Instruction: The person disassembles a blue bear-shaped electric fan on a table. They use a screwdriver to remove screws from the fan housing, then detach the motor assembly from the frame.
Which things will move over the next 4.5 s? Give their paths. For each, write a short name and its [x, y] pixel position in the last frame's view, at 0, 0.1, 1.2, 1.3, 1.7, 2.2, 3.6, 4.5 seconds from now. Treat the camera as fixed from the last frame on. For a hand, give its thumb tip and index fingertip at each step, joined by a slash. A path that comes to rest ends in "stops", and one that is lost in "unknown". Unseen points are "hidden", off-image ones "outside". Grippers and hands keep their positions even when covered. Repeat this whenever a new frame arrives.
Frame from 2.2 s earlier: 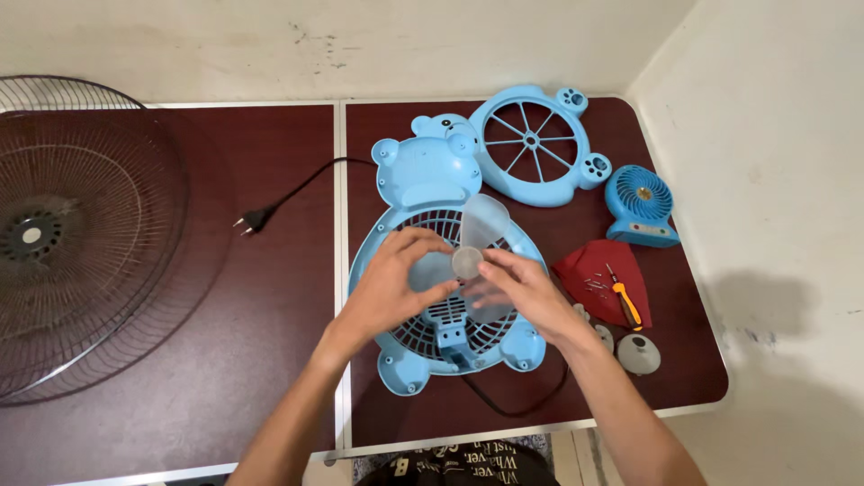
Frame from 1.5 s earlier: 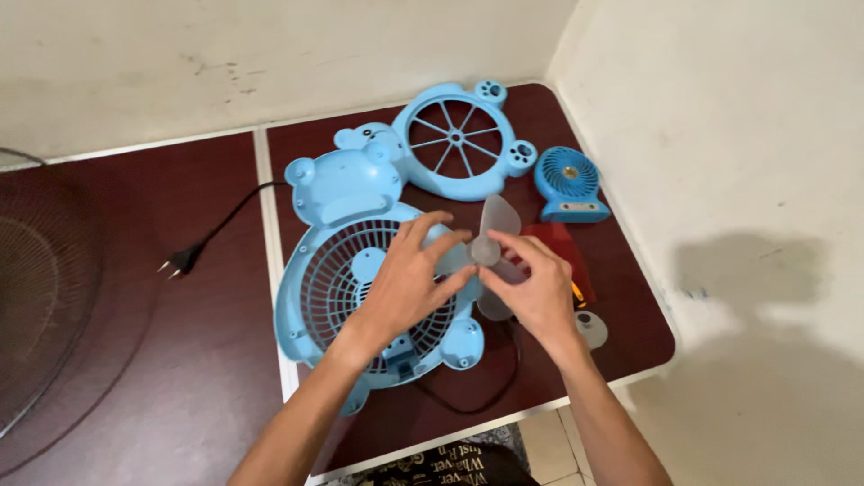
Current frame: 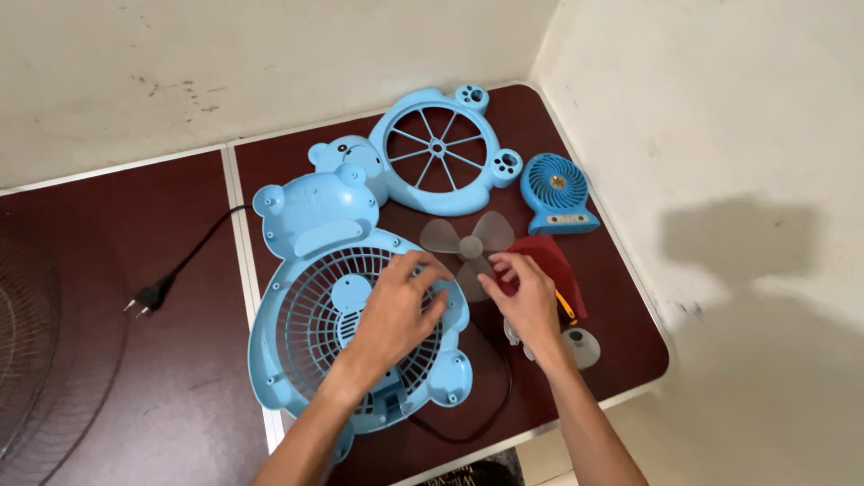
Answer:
orange and black screwdriver: [564, 305] [564, 305] [560, 290] [555, 287] [518, 310] [455, 315] [412, 332] [430, 324]
blue bear-shaped rear fan housing with grille: [350, 297] [350, 297] [350, 297] [350, 297] [350, 297] [350, 297] [350, 315] [325, 333]
left hand: [444, 295]/[448, 275] [461, 310]/[463, 290] [522, 342]/[525, 329] [518, 338]/[525, 324] [426, 351]/[431, 333] [293, 370]/[290, 346] [352, 382]/[333, 331] [299, 370]/[297, 358]
right hand: [481, 278]/[495, 259] [491, 290]/[501, 269] [560, 295]/[569, 284] [556, 297]/[566, 284] [522, 327]/[522, 305] [458, 322]/[463, 297] [397, 336]/[400, 315] [421, 329]/[425, 308]

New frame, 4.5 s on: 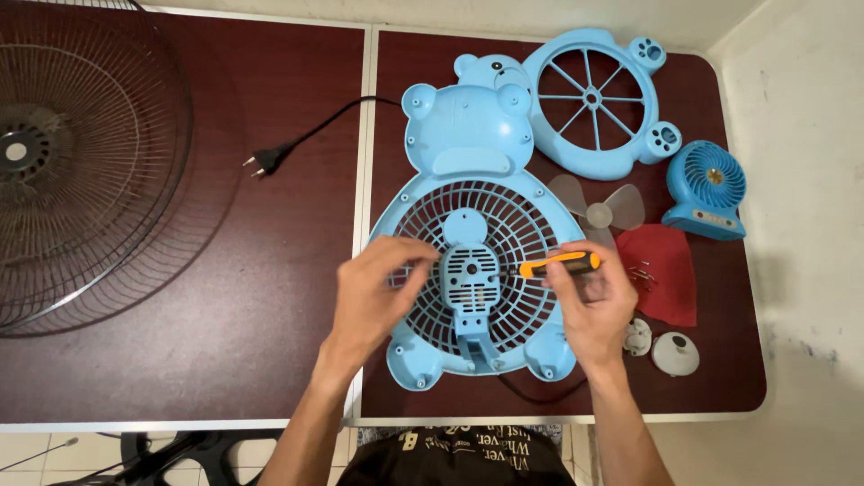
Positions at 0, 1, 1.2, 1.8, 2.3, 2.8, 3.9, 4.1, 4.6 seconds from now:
orange and black screwdriver: [551, 266] [542, 292] [540, 294] [523, 277] [498, 301] [491, 301] [496, 295] [490, 297] [492, 302]
left hand: [428, 263]/[433, 250] [384, 285]/[374, 250] [383, 284]/[373, 248] [387, 249]/[371, 222] [435, 280]/[458, 258] [483, 310]/[490, 285] [496, 309]/[494, 283] [500, 310]/[487, 290] [489, 313]/[484, 298]
right hand: [553, 266]/[565, 247] [543, 293]/[557, 276] [539, 295]/[555, 278] [517, 274]/[531, 253] [486, 309]/[498, 281] [492, 313]/[507, 277] [492, 319]/[515, 264] [487, 309]/[511, 270] [483, 319]/[508, 286]

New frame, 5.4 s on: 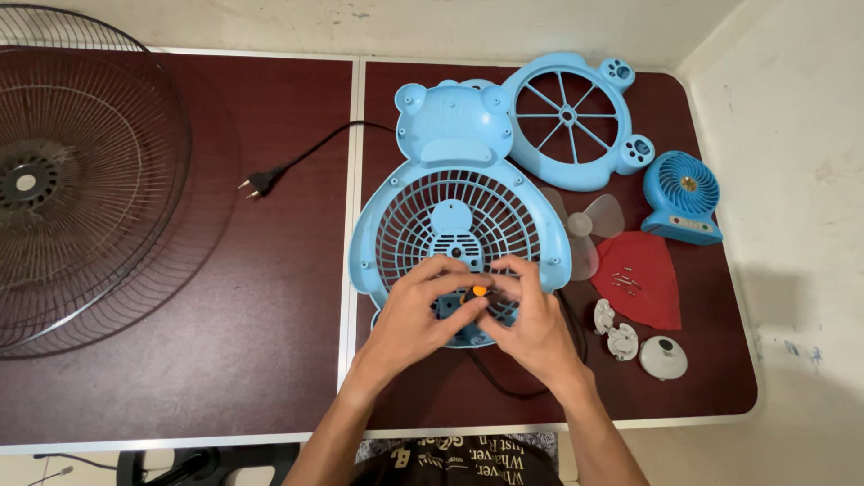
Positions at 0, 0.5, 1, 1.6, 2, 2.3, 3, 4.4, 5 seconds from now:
left hand: [481, 305]/[482, 282] [486, 308]/[474, 284] [484, 306]/[473, 284] [473, 299]/[483, 282] [481, 300]/[474, 274] [479, 297]/[482, 278] [486, 311]/[472, 284] [475, 297]/[478, 280] [483, 314]/[465, 289]
right hand: [475, 311]/[500, 261] [475, 311]/[495, 259] [478, 312]/[497, 262] [480, 310]/[481, 274] [477, 310]/[487, 280] [481, 314]/[497, 264] [478, 317]/[492, 284] [482, 312]/[493, 257] [471, 315]/[481, 275]

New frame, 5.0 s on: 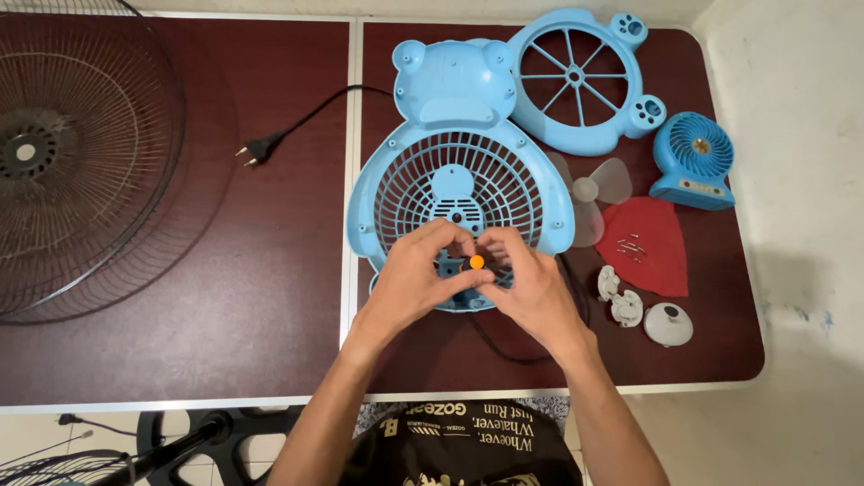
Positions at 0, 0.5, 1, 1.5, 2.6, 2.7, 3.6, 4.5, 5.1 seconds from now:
orange and black screwdriver: [475, 263] [505, 251] [485, 253] [467, 258] stops
left hand: [486, 276]/[468, 251] [457, 252]/[465, 241] [448, 251]/[453, 239] [451, 255]/[457, 235] [460, 270]/[460, 246] [466, 271]/[458, 247] [465, 269]/[463, 245] stops
right hand: [474, 279]/[485, 238] [512, 260]/[531, 226] [489, 262]/[504, 229] [463, 276]/[470, 245] [468, 276]/[475, 225] [461, 278]/[474, 227] [467, 276]/[476, 220] stops

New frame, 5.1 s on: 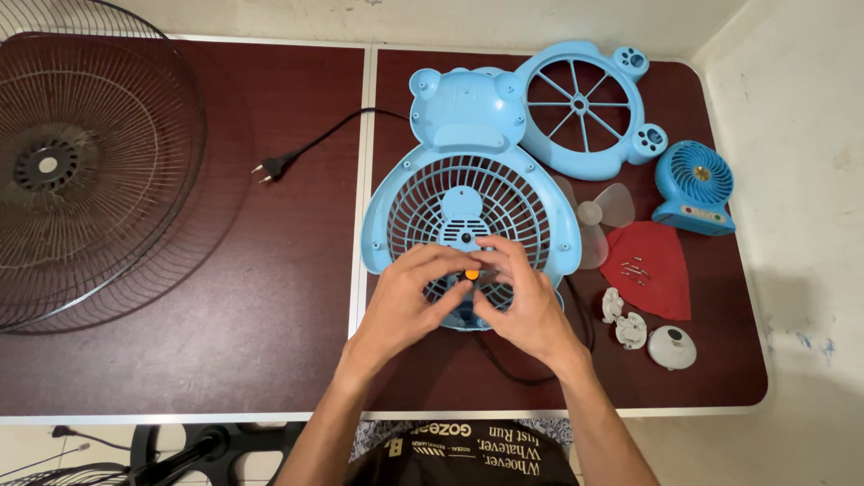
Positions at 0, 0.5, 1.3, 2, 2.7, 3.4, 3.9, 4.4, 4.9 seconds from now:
orange and black screwdriver: [471, 274] [470, 278] [467, 281] [472, 278] [493, 263] [497, 169] [482, 166] stops
left hand: [470, 286]/[476, 262] [471, 291]/[472, 265] [475, 294]/[462, 268] [474, 292]/[480, 267] [458, 270]/[468, 250] [447, 191]/[456, 177] [468, 160]/[475, 144] [476, 166]/[485, 142] [477, 169]/[492, 150]
right hand: [475, 296]/[483, 240] [475, 296]/[480, 242] [470, 302]/[477, 249] [473, 299]/[478, 244] [493, 274]/[510, 240] [497, 169]/[526, 141] [478, 173]/[497, 143] [481, 182]/[499, 137] [475, 183]/[497, 145]

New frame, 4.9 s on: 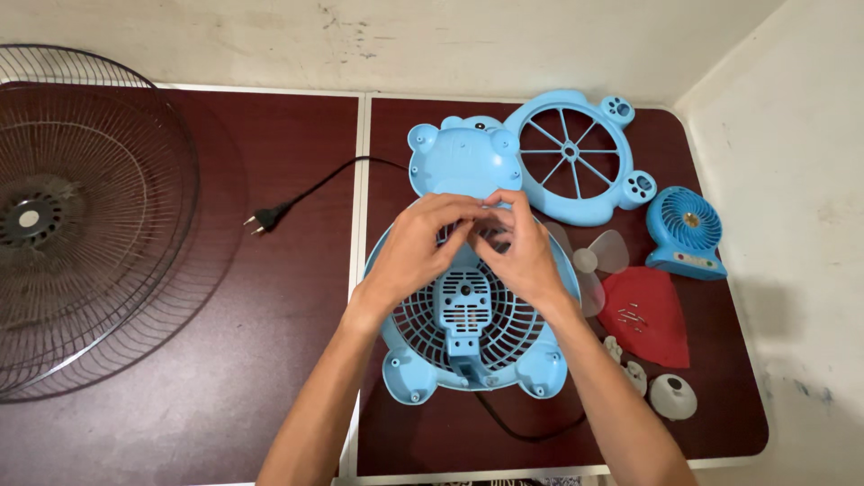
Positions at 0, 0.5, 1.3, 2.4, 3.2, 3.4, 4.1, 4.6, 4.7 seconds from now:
right hand: [470, 236]/[491, 200] [473, 235]/[496, 195] [470, 240]/[485, 195] [472, 239]/[488, 185] [472, 240]/[493, 188] [480, 231]/[494, 184] [473, 240]/[475, 207] [470, 234]/[495, 198] [474, 233]/[497, 186]

